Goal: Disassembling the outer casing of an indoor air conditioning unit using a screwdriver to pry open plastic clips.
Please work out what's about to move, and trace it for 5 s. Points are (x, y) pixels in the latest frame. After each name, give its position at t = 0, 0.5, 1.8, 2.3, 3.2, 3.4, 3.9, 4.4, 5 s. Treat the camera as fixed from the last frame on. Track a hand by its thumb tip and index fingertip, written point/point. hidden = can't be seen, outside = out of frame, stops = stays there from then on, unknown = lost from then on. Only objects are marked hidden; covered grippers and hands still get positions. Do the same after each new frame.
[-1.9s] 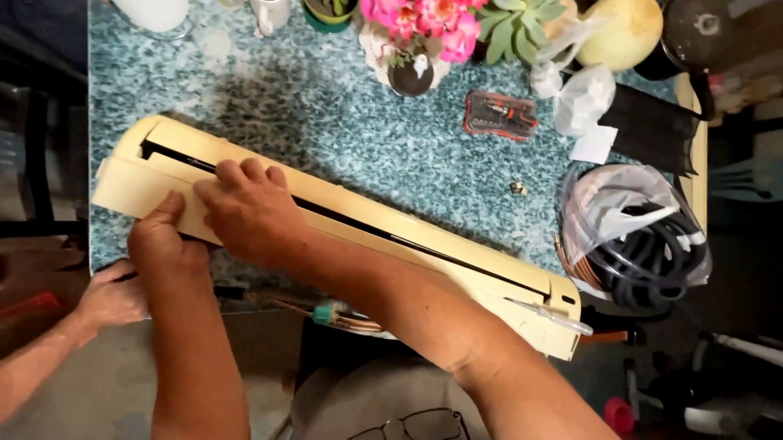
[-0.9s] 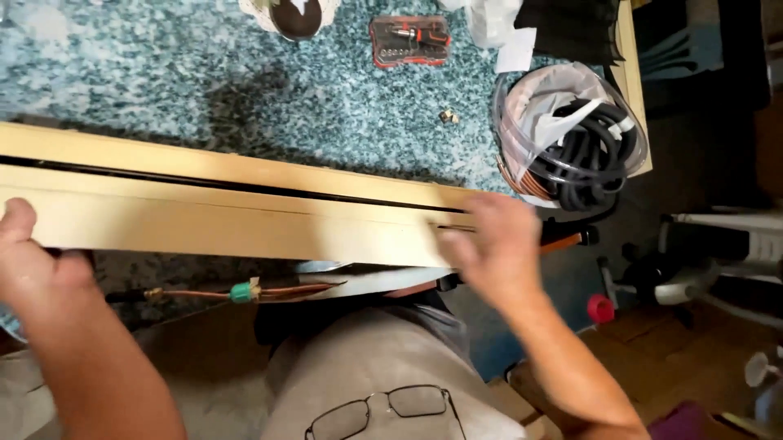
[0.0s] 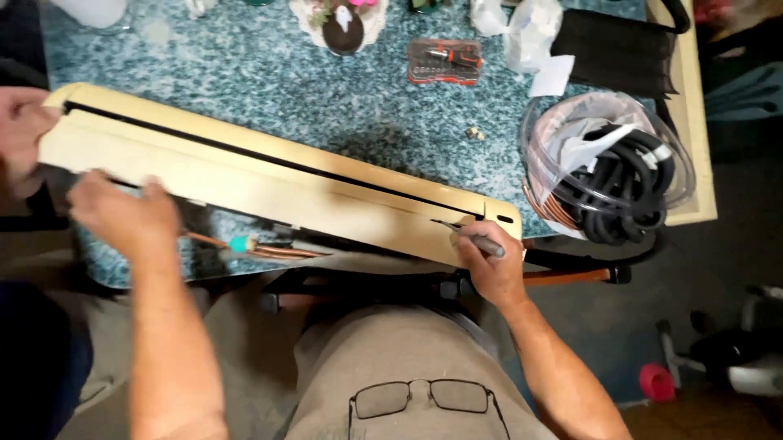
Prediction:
cream indoor air conditioner unit: (281, 183) (298, 201) (298, 200) (295, 198) (293, 197) (293, 198) (293, 204) (292, 199) (292, 196)
clear-handled screwdriver: (475, 240) (471, 235) (490, 229) (489, 230) (494, 230) (494, 232) (491, 236) (483, 243) (486, 242)
left hand: (156, 182)/(110, 178) (352, 220)/(339, 206) (375, 233)/(366, 226) (375, 235)/(364, 227) (367, 233)/(357, 230) (366, 233)/(356, 230) (361, 235)/(354, 231) (361, 231)/(354, 236) (365, 230)/(356, 222)

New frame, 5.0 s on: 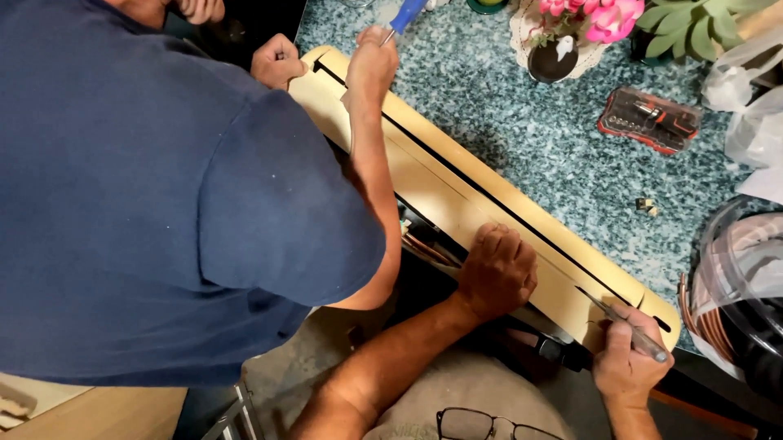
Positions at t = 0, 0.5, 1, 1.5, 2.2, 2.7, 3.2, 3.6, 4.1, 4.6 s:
cream indoor air conditioner unit: (462, 202) (462, 201) (460, 201) (458, 202) (461, 201) (462, 200) (467, 201) (456, 194) (472, 201) (486, 209)
left hand: (525, 264)/(522, 253) (528, 262)/(522, 253) (527, 256)/(519, 259) (529, 257)/(517, 259) (532, 253)/(513, 262) (529, 242)/(516, 260) (529, 247)/(528, 254) (530, 238)/(527, 235) (543, 247)/(527, 237) (548, 243)/(529, 232)
right hand: (621, 319)/(619, 305) (622, 319)/(617, 303) (620, 319)/(617, 303) (620, 318)/(617, 305) (620, 318)/(617, 303) (619, 314)/(618, 301) (619, 315)/(617, 302) (607, 306)/(613, 295) (622, 306)/(607, 298) (606, 316)/(608, 311)

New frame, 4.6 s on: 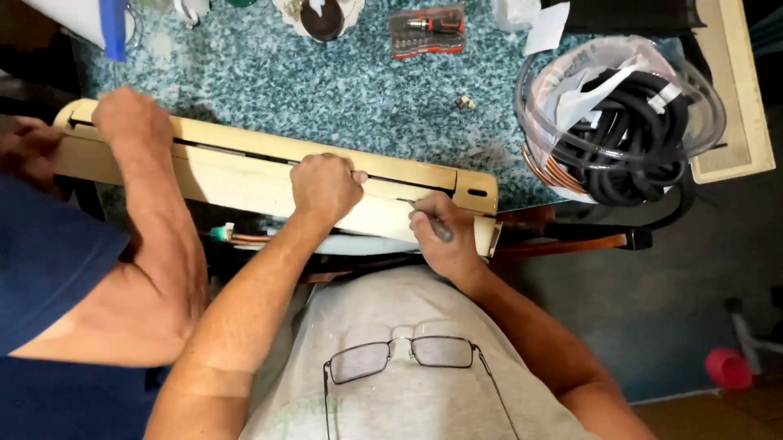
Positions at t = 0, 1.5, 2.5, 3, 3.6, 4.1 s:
cream indoor air conditioner unit: (275, 177) (264, 182) (252, 185) (254, 181) (260, 183) (278, 184)
clear-handled screwdriver: (431, 220) (441, 206) stops
left hand: (360, 178)/(344, 178) (335, 225)/(328, 202) (325, 220)/(326, 203) (335, 230)/(330, 194) (330, 225)/(327, 195) (313, 195)/(315, 193)
right hand: (416, 213)/(417, 208) (357, 228)/(370, 211) (352, 235)/(363, 203) (346, 237)/(363, 196) (355, 221)/(357, 214) (357, 209)/(349, 200)

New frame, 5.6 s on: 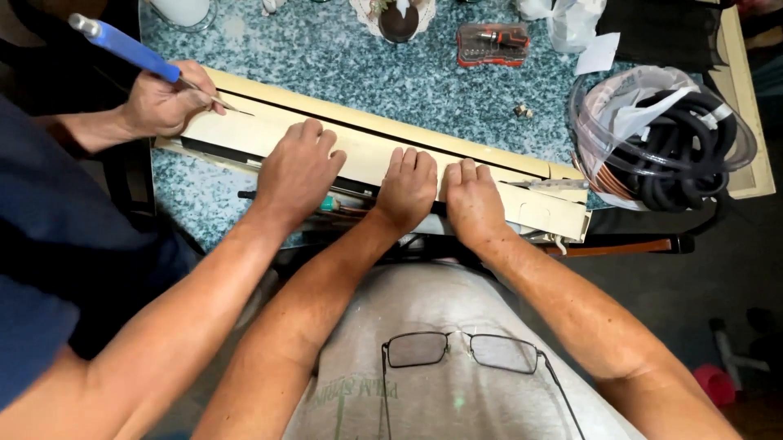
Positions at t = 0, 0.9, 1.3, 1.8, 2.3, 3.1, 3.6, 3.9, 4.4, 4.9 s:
cream indoor air conditioner unit: (373, 153) (390, 157) (390, 154) (381, 151) (367, 151) (384, 157) (385, 158) (389, 157) (388, 147) (355, 147)
left hand: (429, 172)/(428, 167) (373, 157)/(371, 158) (372, 156)/(370, 156) (360, 169)/(370, 152) (316, 167)/(331, 182) (364, 165)/(364, 170) (373, 182)/(362, 187) (372, 189)/(367, 193) (381, 164)/(377, 170) (385, 162)/(382, 167)
right hand: (454, 190)/(452, 176) (416, 176)/(411, 169) (414, 178)/(409, 164) (413, 181)/(408, 161) (420, 199)/(409, 161) (419, 184)/(415, 154) (419, 199)/(412, 155) (422, 183)/(415, 150) (415, 155)/(415, 132) (396, 152)/(400, 114)

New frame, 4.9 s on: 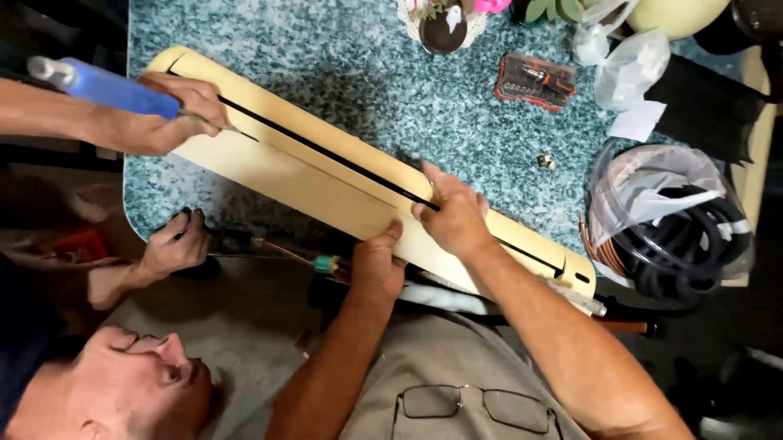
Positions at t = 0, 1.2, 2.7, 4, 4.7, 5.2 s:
cream indoor air conditioner unit: (367, 189) (359, 189) (357, 192) (357, 191) (376, 192) (413, 200)
left hand: (398, 215)/(391, 212) (402, 221)/(390, 212) (390, 218)/(395, 215) (398, 222)/(386, 206) (405, 230)/(386, 217) (408, 215)/(392, 178)
right hand: (413, 209)/(425, 164) (408, 214)/(434, 179) (412, 207)/(438, 178) (413, 209)/(438, 179) (411, 229)/(426, 205) (442, 252)/(467, 221)

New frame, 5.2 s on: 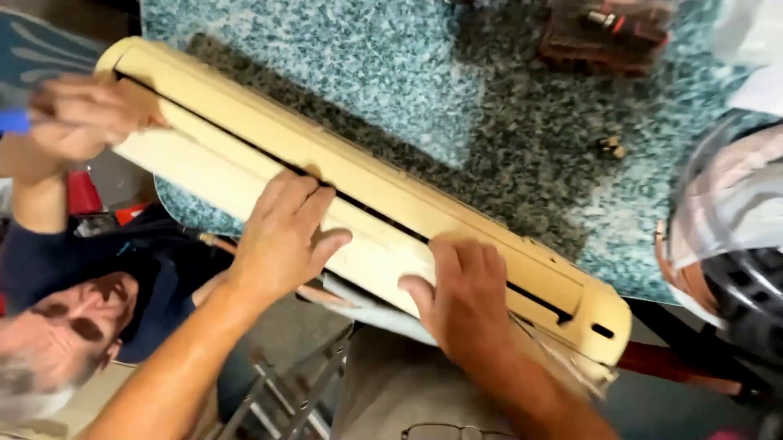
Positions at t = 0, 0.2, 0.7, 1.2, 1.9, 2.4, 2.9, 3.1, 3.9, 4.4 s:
cream indoor air conditioner unit: (361, 220) (369, 196) (365, 183) (355, 192) (350, 209) (362, 181) (354, 186) (352, 194) (382, 197) (374, 211)
left hand: (353, 239)/(330, 195) (356, 218)/(331, 176) (364, 210)/(353, 189) (370, 196)/(349, 181) (366, 194)/(344, 180) (359, 196)/(341, 176) (347, 185)/(331, 174) (343, 186)/(330, 175) (351, 192)/(348, 181) (356, 199)/(350, 188)
right hand: (400, 283)/(432, 250) (407, 277)/(434, 242) (419, 257)/(432, 241) (421, 309)/(429, 283) (440, 348)/(427, 322) (418, 254)/(429, 244) (418, 248)/(425, 239) (414, 249)/(424, 241) (432, 256)/(437, 252) (488, 342)/(474, 335)

